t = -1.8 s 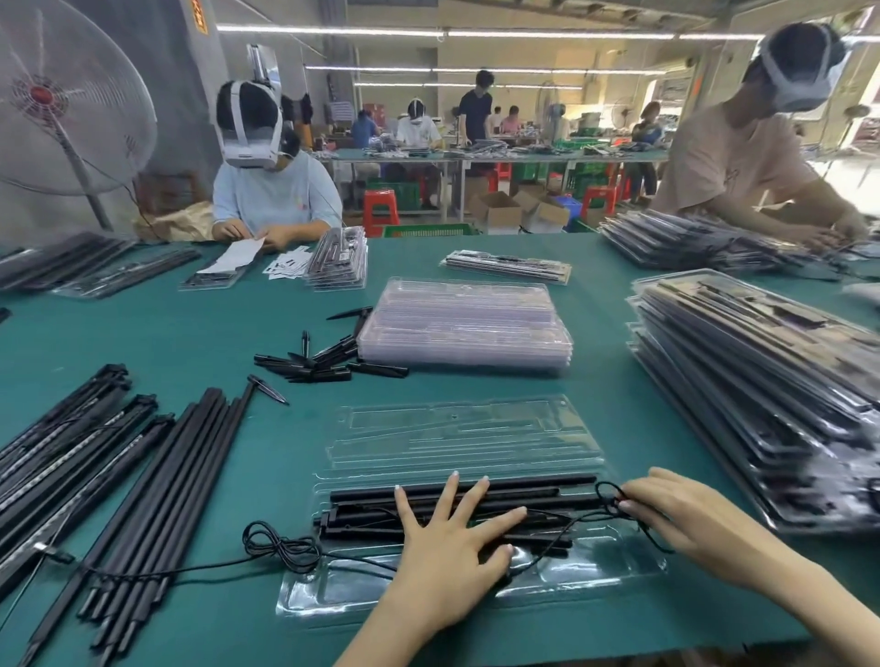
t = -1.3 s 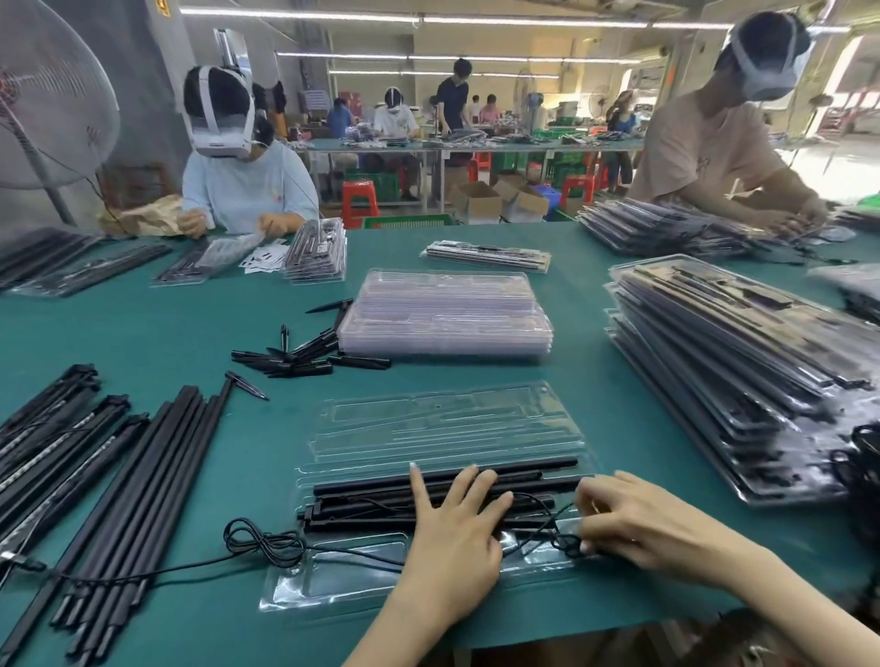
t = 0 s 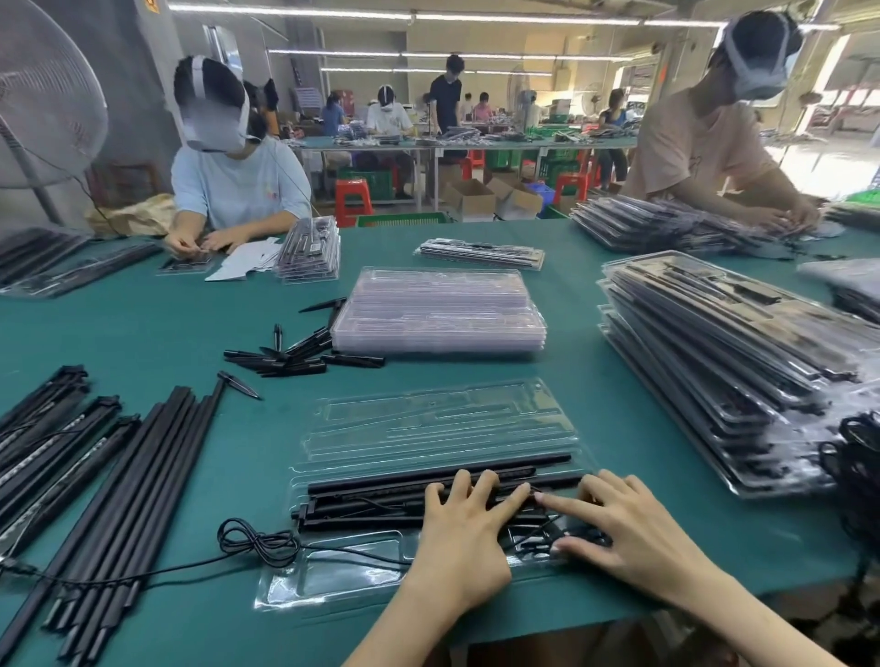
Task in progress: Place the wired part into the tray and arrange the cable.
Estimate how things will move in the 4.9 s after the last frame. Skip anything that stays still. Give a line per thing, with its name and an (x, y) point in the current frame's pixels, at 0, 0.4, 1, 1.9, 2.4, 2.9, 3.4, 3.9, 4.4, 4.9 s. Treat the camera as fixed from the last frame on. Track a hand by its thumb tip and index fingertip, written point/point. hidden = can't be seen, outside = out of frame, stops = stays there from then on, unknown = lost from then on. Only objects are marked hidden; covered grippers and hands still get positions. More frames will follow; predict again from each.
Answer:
black cable with inline controller: (426, 561) (429, 562) (441, 559) (441, 561) (442, 562) (441, 561) (446, 560) stops
left hand: (492, 536)/(525, 471) (498, 537)/(525, 470) (542, 513)/(541, 472) (554, 529)/(539, 475) (546, 523)/(540, 473) (546, 524)/(539, 472) (547, 516)/(542, 461) (546, 516)/(540, 461) (547, 515)/(538, 460) (567, 517)/(536, 460)
right hand: (550, 540)/(535, 496) (554, 518)/(562, 501) (557, 515)/(553, 468) (585, 529)/(561, 511) (567, 536)/(556, 520) (601, 557)/(576, 535) (585, 546)/(578, 527) (585, 547)/(559, 514) (576, 544)/(564, 523) (585, 525)/(566, 513)

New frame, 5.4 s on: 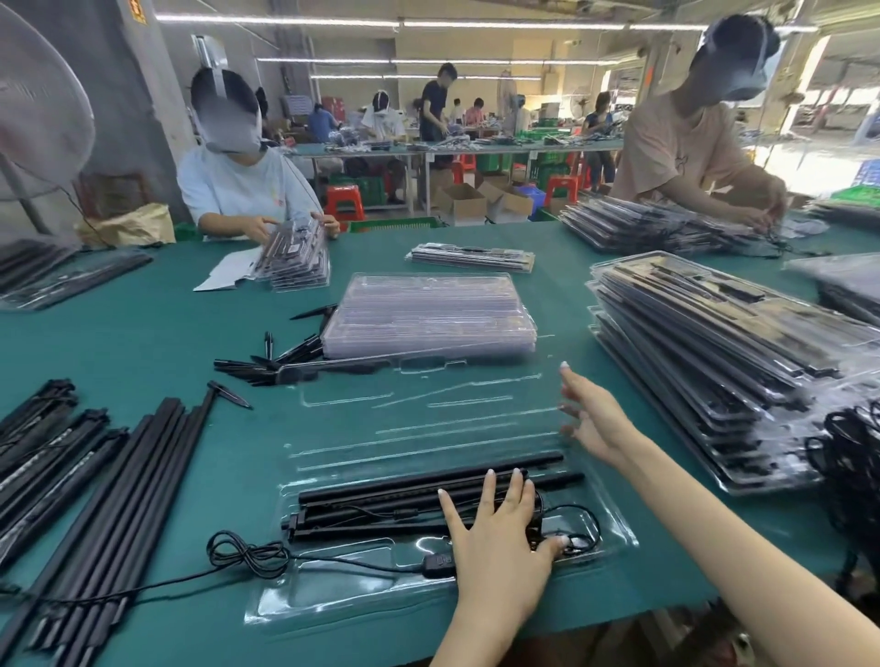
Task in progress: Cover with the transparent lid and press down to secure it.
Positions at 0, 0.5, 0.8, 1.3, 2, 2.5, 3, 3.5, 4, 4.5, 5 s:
clear clamshell tray with black rods: (433, 498) (427, 522) (429, 529) (424, 535) (436, 532) (438, 534) (446, 528) stops
left hand: (563, 524)/(528, 463) (534, 506)/(533, 461) (521, 506)/(525, 457) (541, 552)/(517, 475) (359, 568)/(374, 503) (265, 553)/(276, 508) (204, 583)/(208, 597) (258, 643)/(251, 619) (236, 559)/(215, 575) (231, 583)/(225, 557) (253, 619)/(240, 576)
right hand: (555, 368)/(545, 373) (620, 441)/(574, 432) (587, 566)/(566, 505) (593, 536)/(566, 502) (581, 563)/(562, 520) (583, 558)/(563, 525) (582, 564)/(561, 522) (581, 560)/(564, 525) (581, 558)/(566, 527) (580, 571)/(563, 529) (580, 565)/(564, 526)

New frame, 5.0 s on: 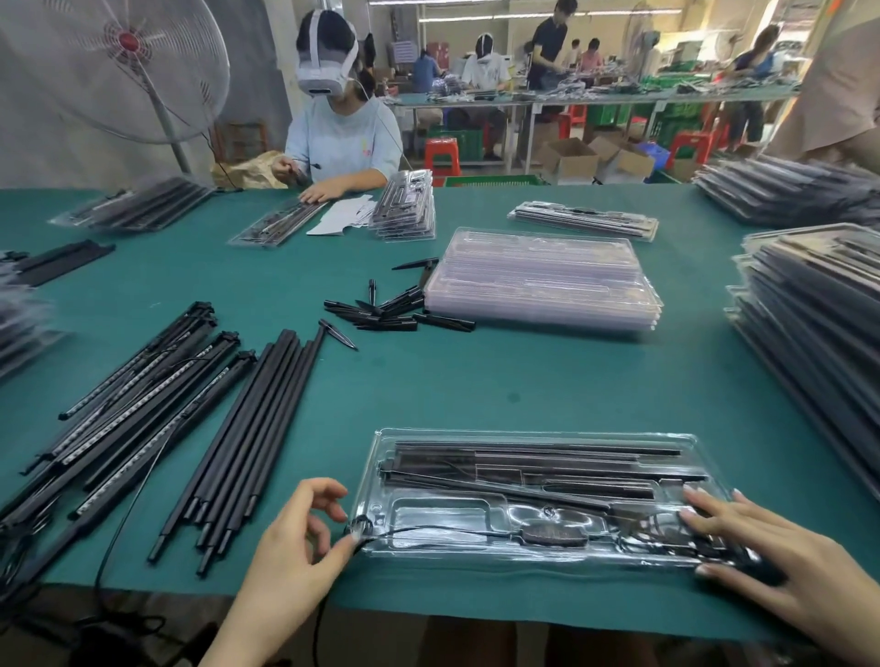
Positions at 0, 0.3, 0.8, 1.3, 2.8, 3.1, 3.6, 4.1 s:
clear clamshell tray with black rods: (543, 501) (541, 500) (545, 499) (546, 500) (526, 502) (525, 505) (524, 504) (517, 508)
black cable with inline controller: (551, 535) (549, 534) (554, 537) (554, 539) (544, 550) (532, 552) (524, 549) (523, 554)
left hand: (358, 541)/(350, 501) (348, 525)/(347, 501) (358, 555)/(382, 539) (377, 551)/(373, 549) (573, 500)/(613, 494) (658, 528)/(664, 464) (660, 528)/(705, 506) (651, 527)/(698, 504)
right hand: (699, 572)/(680, 526) (698, 572)/(681, 524) (702, 580)/(682, 518) (706, 583)/(681, 527) (700, 521)/(709, 476) (702, 520)/(711, 479) (722, 536)/(701, 437) (723, 542)/(633, 422)

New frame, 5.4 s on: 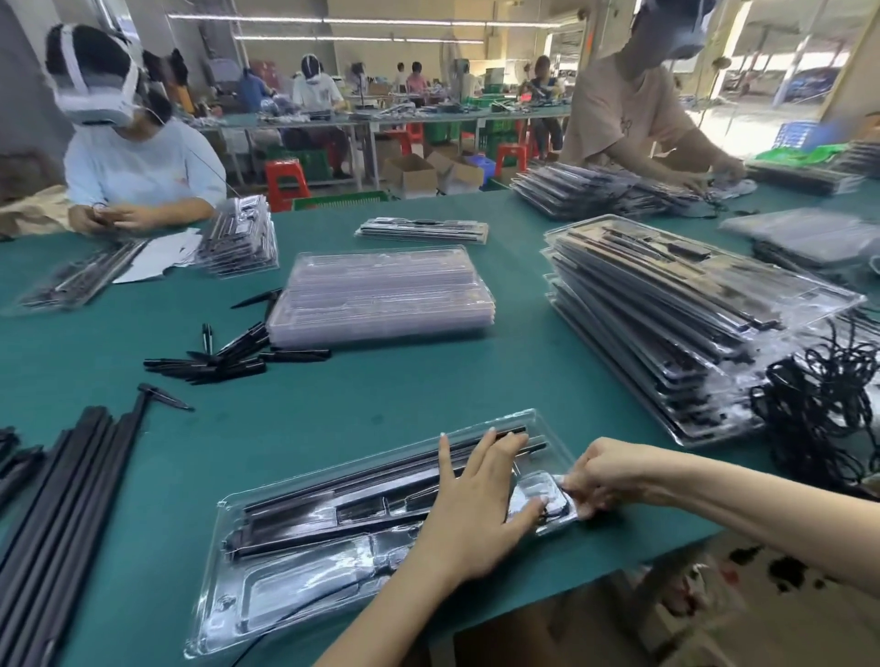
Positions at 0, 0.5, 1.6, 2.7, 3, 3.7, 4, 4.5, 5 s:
clear clamshell tray with black rods: (385, 523) (389, 526) (400, 525) (401, 519) (406, 522) (417, 517) (416, 521) (416, 516) (401, 529)
black cable with inline controller: (410, 560) (415, 564) (435, 550) (421, 560) (423, 562) (418, 556) (422, 556) (418, 558) (414, 554)
left hand: (543, 490)/(526, 428) (566, 522)/(537, 437) (475, 436)/(467, 395) (430, 537)/(404, 444) (428, 537)/(405, 449) (209, 630)/(188, 596) (229, 591)/(198, 570) (247, 588)/(209, 570) (219, 615)/(201, 597)
right hand: (556, 487)/(574, 500) (558, 472)/(563, 489) (540, 458)/(536, 420) (411, 537)/(409, 441) (417, 534)/(412, 443) (216, 609)/(195, 482) (226, 609)/(169, 523) (234, 602)/(149, 528) (218, 585)/(206, 554)

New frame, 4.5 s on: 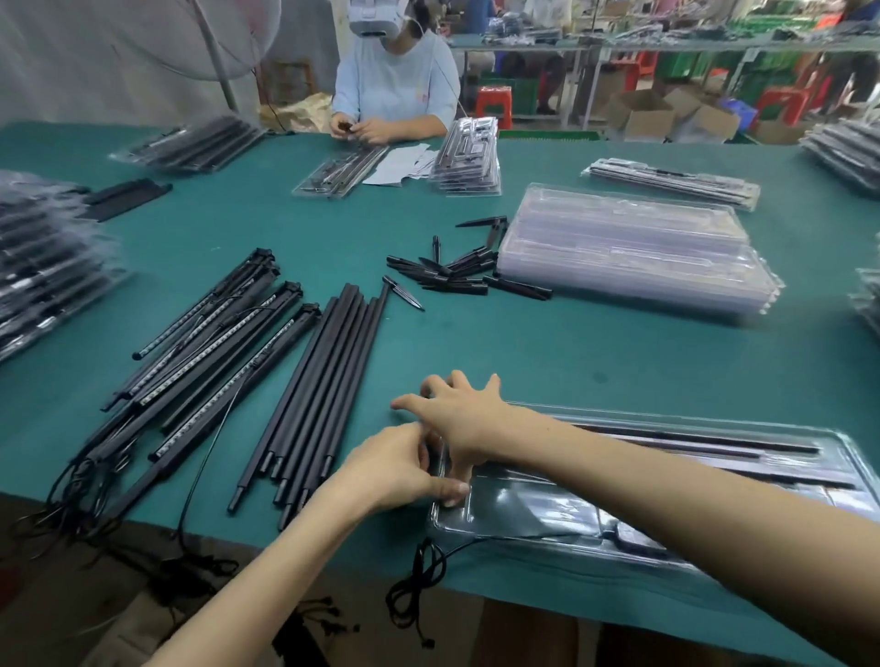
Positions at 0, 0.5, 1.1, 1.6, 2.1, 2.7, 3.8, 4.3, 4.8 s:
clear clamshell tray with black rods: (653, 498) (635, 502) (633, 500) (635, 494) (630, 501) (639, 501) (618, 507) (649, 508) (680, 508)
black cable with inline controller: (646, 540) (650, 535) (645, 536) (642, 534) (637, 540) (639, 541) (733, 576) (766, 580) (798, 583)
left hand: (468, 486)/(439, 455) (446, 498)/(437, 477) (454, 498)/(451, 481) (449, 504)/(444, 477) (442, 495)/(422, 462) (463, 485)/(445, 472) (421, 426)/(487, 468) unknown
right hand: (451, 491)/(393, 399) (449, 473)/(437, 441) (448, 479)/(441, 451) (442, 480)/(429, 454) (437, 476)/(442, 458) (447, 402)/(436, 385) (780, 555)/(738, 541) outside (810, 384)/(814, 393)

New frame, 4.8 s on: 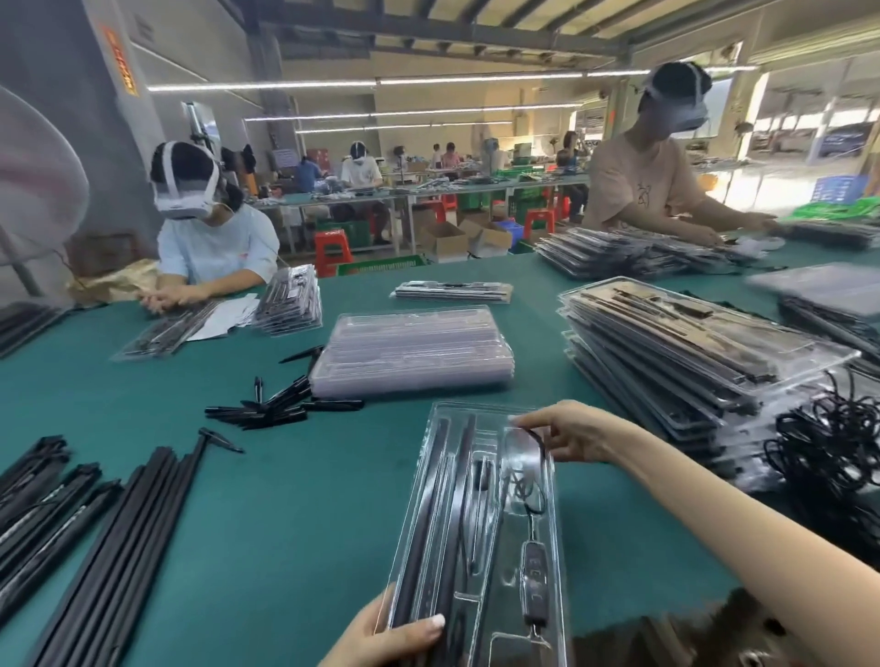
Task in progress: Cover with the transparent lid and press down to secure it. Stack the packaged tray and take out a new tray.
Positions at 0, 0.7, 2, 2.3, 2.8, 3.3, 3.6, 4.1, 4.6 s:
clear clamshell tray with black rods: (481, 557) (481, 490) (736, 308) (597, 285) stops
black cable with inline controller: (533, 580) (535, 461) hidden (669, 283) (669, 283) hidden hidden hidden hidden
empty clear clamshell tray: (414, 342) (414, 342) (414, 342) (414, 342) (413, 339) (413, 339) (407, 279) (423, 358) (417, 442)
left hand: (450, 646)/(450, 589) (464, 557)/(478, 523) (647, 310)/(600, 322) (516, 362)/(479, 349) (398, 417)/(382, 385) (415, 427)/(411, 380) (406, 409)/(407, 367) (358, 437)/(377, 433) (191, 492)/(179, 474)
right hand: (506, 427)/(512, 432) (511, 352)/(489, 391) (652, 276)/(653, 278) (507, 324)/(506, 311) (424, 365)/(424, 361) (425, 354)/(423, 362) (440, 265)/(439, 275) (444, 398)/(445, 401) (430, 515)/(431, 504)

